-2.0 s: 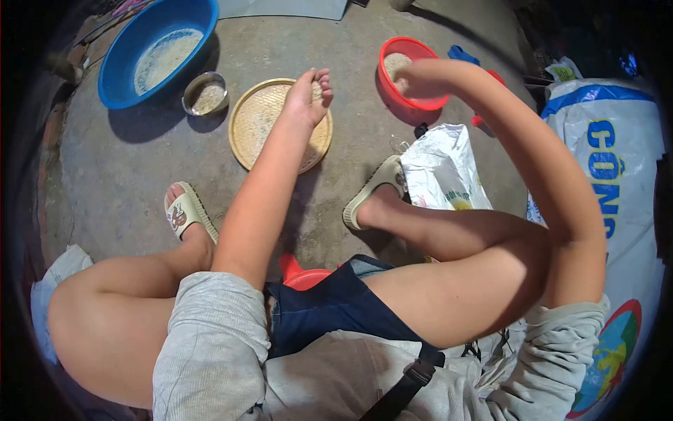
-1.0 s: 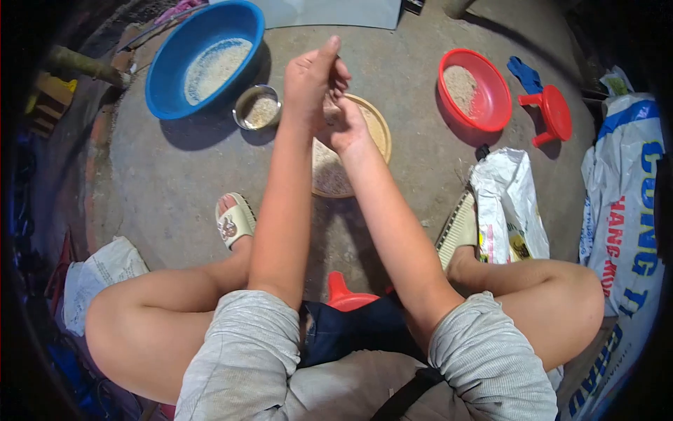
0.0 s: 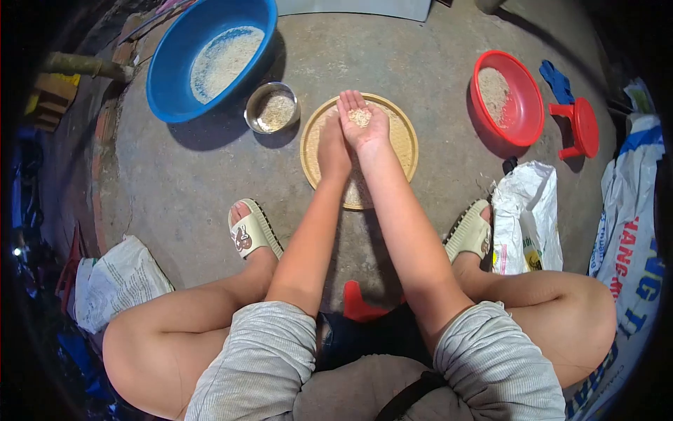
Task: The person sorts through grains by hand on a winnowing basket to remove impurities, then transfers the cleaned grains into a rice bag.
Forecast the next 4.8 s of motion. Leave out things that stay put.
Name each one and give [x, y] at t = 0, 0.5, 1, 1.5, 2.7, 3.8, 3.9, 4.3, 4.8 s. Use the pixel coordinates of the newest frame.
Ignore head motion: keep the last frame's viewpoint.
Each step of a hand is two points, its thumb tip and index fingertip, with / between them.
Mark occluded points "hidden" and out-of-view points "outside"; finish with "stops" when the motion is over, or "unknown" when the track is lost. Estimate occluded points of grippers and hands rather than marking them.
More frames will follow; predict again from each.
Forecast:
left hand: [341, 129]/[334, 117] [358, 152]/[343, 132] [350, 144]/[344, 123] [356, 138]/[345, 116] [384, 147]/[385, 133] [353, 160]/[344, 138] [350, 157]/[346, 138] [350, 158]/[348, 137] [316, 124]/[320, 115]
right hand: [368, 105]/[353, 91] [255, 70]/[259, 87] [398, 114]/[398, 105] [388, 133]/[383, 117] [427, 115]/[413, 103] [358, 123]/[342, 120] [337, 102]/[319, 103] [353, 119]/[352, 117] [346, 164]/[347, 156]

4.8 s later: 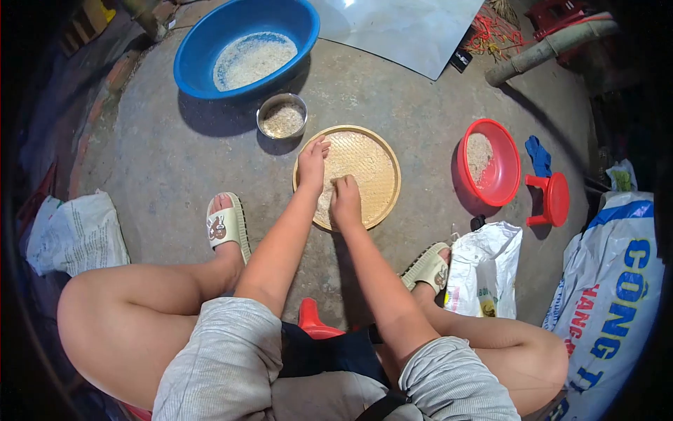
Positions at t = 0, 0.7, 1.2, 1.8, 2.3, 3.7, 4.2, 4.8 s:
round woven bamboo winnowing basket: [347, 179] [347, 179] [347, 179] [347, 179] [347, 179] [444, 147] [442, 86] [374, 60]
left hand: [318, 143]/[324, 137] [321, 132]/[329, 132] [315, 137]/[323, 139] [305, 128]/[314, 130] [309, 131]/[322, 132] [390, 121]/[373, 129] [310, 46]/[312, 58] [274, 26]/[280, 39]
right hand: [335, 186]/[338, 179] [348, 159]/[355, 150] [338, 174]/[338, 172] [333, 162]/[338, 154] [329, 147]/[331, 142] [495, 167]/[501, 168] [530, 112]/[526, 109] [481, 88]/[478, 87]

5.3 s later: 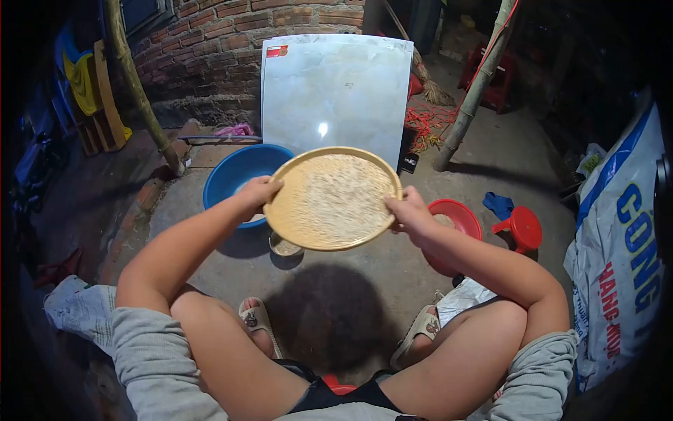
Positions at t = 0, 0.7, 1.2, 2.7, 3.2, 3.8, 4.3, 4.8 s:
round woven bamboo winnowing basket: [333, 199] [363, 208] [370, 219] [354, 219] [373, 232] [371, 231] [363, 199] [375, 219]
left hand: [284, 182]/[288, 189] [316, 197]/[313, 198] [323, 214]/[319, 219] [297, 198]/[303, 204] [316, 204]/[320, 212] [315, 199]/[320, 209] [300, 186]/[304, 194] [316, 194]/[317, 204]
right hand: [385, 198]/[393, 197] [409, 206]/[410, 210] [414, 204]/[417, 212] [348, 271]/[338, 264] [361, 239]/[351, 227] [372, 240]/[362, 230] [429, 166]/[404, 183] [409, 202]/[403, 202]

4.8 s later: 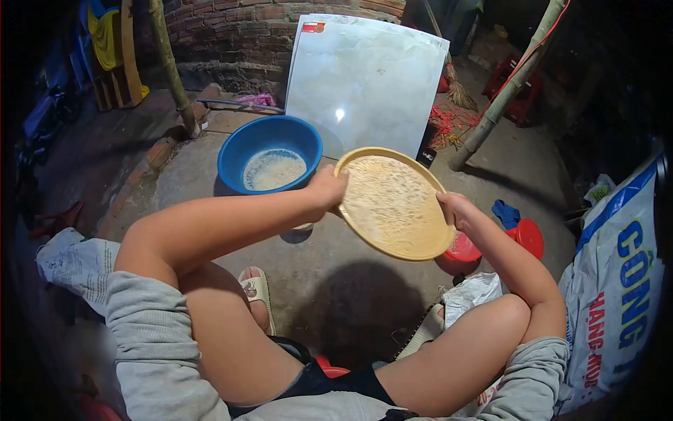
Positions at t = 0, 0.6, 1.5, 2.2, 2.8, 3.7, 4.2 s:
round woven bamboo winnowing basket: [395, 203] [381, 197] [397, 201] [367, 193] [392, 209] [401, 209] [409, 216]
left hand: [344, 168]/[343, 179] [334, 160]/[329, 165] [354, 170]/[352, 175] [316, 166]/[320, 171] [345, 178]/[337, 183] [370, 193]/[359, 192] [379, 198]/[363, 193]
right hand: [431, 192]/[424, 191] [432, 191]/[422, 197] [446, 194]/[438, 201] [423, 188]/[416, 194] [430, 198]/[421, 203] [438, 200]/[437, 206] [446, 206]/[441, 214]

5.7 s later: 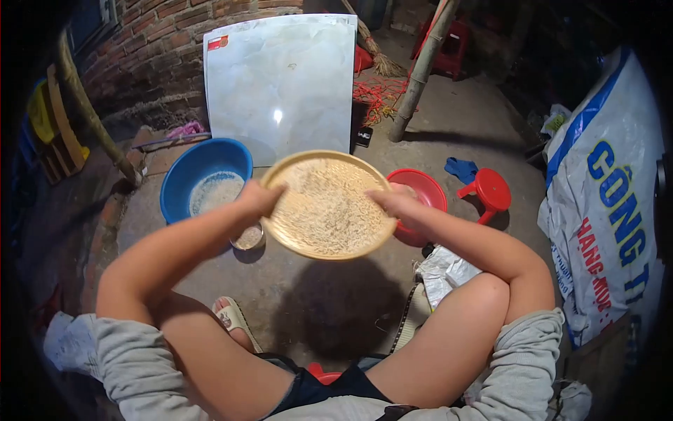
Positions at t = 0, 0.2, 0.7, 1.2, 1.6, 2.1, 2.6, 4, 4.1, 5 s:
round woven bamboo winnowing basket: [328, 205] [302, 201] [313, 182] [311, 192] [313, 198] [323, 189] [314, 194] [306, 223] [306, 227] [313, 254]
left hand: [286, 185]/[279, 190] [249, 166]/[256, 182] [248, 169]/[251, 176] [245, 165]/[255, 174] [250, 172]/[259, 180] [265, 158]/[272, 161] [253, 165]/[260, 171] [254, 221]/[250, 217] [257, 228]/[256, 222] [296, 256]/[296, 241]
right hand: [368, 190]/[365, 195] [353, 182]/[348, 190] [359, 140]/[361, 151] [372, 158]/[360, 155] [378, 164]/[369, 154] [391, 166]/[383, 155] [380, 166]/[370, 159] [359, 190]/[349, 187] [357, 196]/[349, 194] [353, 246]/[354, 242]

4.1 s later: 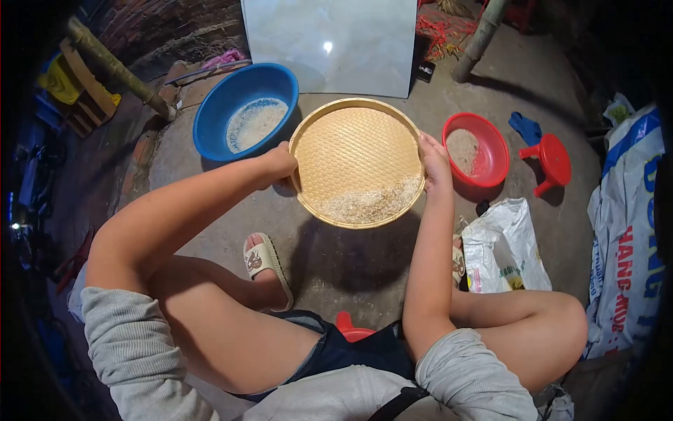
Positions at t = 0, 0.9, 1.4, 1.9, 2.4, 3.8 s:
round woven bamboo winnowing basket: [356, 163] [360, 192] stops
left hand: [298, 161]/[298, 154] [341, 194]/[343, 177] [375, 225]/[386, 208] [381, 220]/[389, 209] [380, 221]/[377, 217] [324, 141]/[338, 145]
right hand: [421, 135]/[411, 131] [405, 189]/[406, 185] [404, 187]/[406, 182] [412, 182]/[410, 178] [423, 177]/[419, 174] [349, 167]/[339, 165]

